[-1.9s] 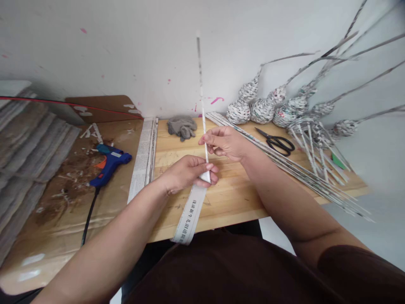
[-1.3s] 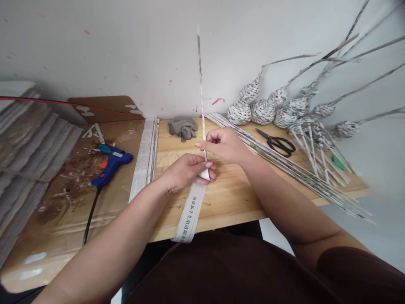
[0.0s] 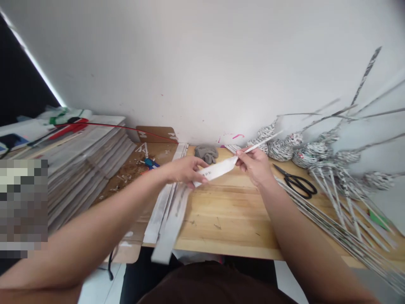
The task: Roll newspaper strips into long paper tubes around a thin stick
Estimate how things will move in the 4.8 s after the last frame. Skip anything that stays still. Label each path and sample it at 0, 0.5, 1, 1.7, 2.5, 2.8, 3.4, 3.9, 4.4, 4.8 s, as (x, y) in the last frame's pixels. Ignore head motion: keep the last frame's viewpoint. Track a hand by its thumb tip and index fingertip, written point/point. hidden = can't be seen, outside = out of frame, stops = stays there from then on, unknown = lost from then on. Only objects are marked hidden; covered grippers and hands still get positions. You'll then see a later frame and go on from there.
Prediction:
newspaper strip partly rolled into a thin tube: (237, 157) (236, 157) (226, 164) (229, 163) (231, 161) (227, 165) (222, 169) (225, 167) stops
left hand: (208, 181)/(212, 171) (187, 124)/(187, 116) (216, 163)/(214, 166) (188, 146)/(192, 150) (184, 114)/(193, 119) (178, 118)/(189, 132) (192, 142)/(189, 141) (186, 129)/(185, 132) (173, 123)/(179, 127) (215, 178)/(216, 173)
right hand: (236, 152)/(240, 153) (234, 153)/(239, 155) (223, 160)/(228, 162) (222, 160)/(228, 162) (226, 158)/(231, 160) (220, 162)/(225, 164) (214, 168)/(219, 170) (217, 167)/(222, 169) (219, 166)/(222, 169) (219, 165)/(222, 167)

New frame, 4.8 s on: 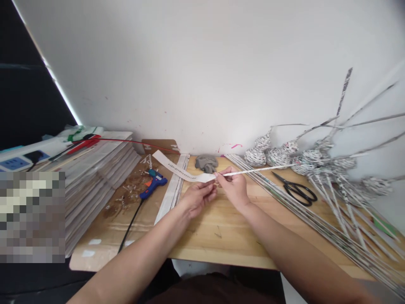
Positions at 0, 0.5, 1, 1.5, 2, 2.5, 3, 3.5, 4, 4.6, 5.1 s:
newspaper strip partly rolled into a thin tube: (225, 175) (224, 174) (224, 176) (217, 179) (216, 183) (217, 184) (218, 184) (218, 187) (217, 184) stops
left hand: (214, 187)/(214, 182) (210, 175)/(209, 174) (210, 177)/(208, 173) (206, 176)/(204, 173) (207, 176)/(207, 175) (211, 178)/(211, 179) (211, 179)/(209, 180) (212, 180)/(210, 180) (210, 179)/(207, 177) stops
right hand: (216, 174)/(220, 176) (216, 173)/(218, 176) (215, 171)/(214, 178) (211, 184)/(210, 178) (215, 182)/(212, 182) (214, 183)/(213, 186) (216, 181)/(216, 186) (215, 183)/(216, 189) (215, 183)/(213, 184) (215, 185)/(216, 185) (215, 184)/(216, 186)

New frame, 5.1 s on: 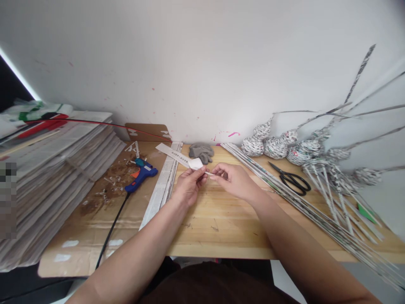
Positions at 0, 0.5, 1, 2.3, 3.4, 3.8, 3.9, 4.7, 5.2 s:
newspaper strip partly rolled into a thin tube: (215, 176) (215, 176) (216, 176) (218, 174) (226, 191) (226, 193) (227, 191) (231, 193) (230, 196)
right hand: (213, 176)/(214, 177) (213, 176)/(216, 181) (213, 177)/(216, 179) (220, 179)/(223, 175) (218, 183)/(217, 190) (217, 183)/(219, 191) (219, 188)/(222, 191) (235, 197)/(238, 201) (234, 198)/(234, 206)

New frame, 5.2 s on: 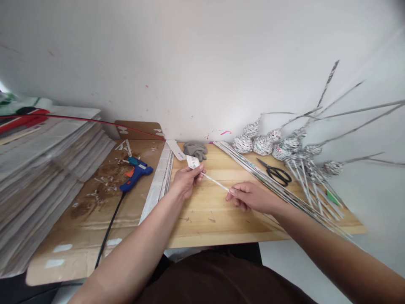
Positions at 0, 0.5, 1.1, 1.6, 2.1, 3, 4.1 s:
newspaper strip partly rolled into a thin tube: (226, 189) (226, 186) (223, 185) (219, 183) (224, 188) (221, 189) (222, 191)
right hand: (229, 191)/(229, 199) (230, 191)/(228, 191) (224, 187)/(224, 189) (219, 183)/(218, 187) (216, 180)/(216, 190) (212, 183)/(214, 188) (210, 183)/(211, 188)

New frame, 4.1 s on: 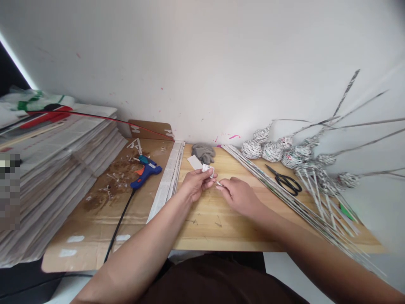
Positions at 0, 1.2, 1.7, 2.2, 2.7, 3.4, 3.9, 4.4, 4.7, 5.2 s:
newspaper strip partly rolled into a thin tube: (230, 196) (236, 203) (240, 203) (238, 193) (239, 206) (236, 205) stops

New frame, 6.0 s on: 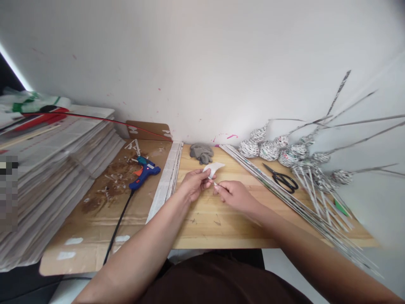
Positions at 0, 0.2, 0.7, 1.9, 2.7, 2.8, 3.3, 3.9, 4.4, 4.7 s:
newspaper strip partly rolled into a thin tube: (233, 203) (233, 201) (233, 203) (239, 210) (240, 211) (240, 210) (238, 207) (237, 208) stops

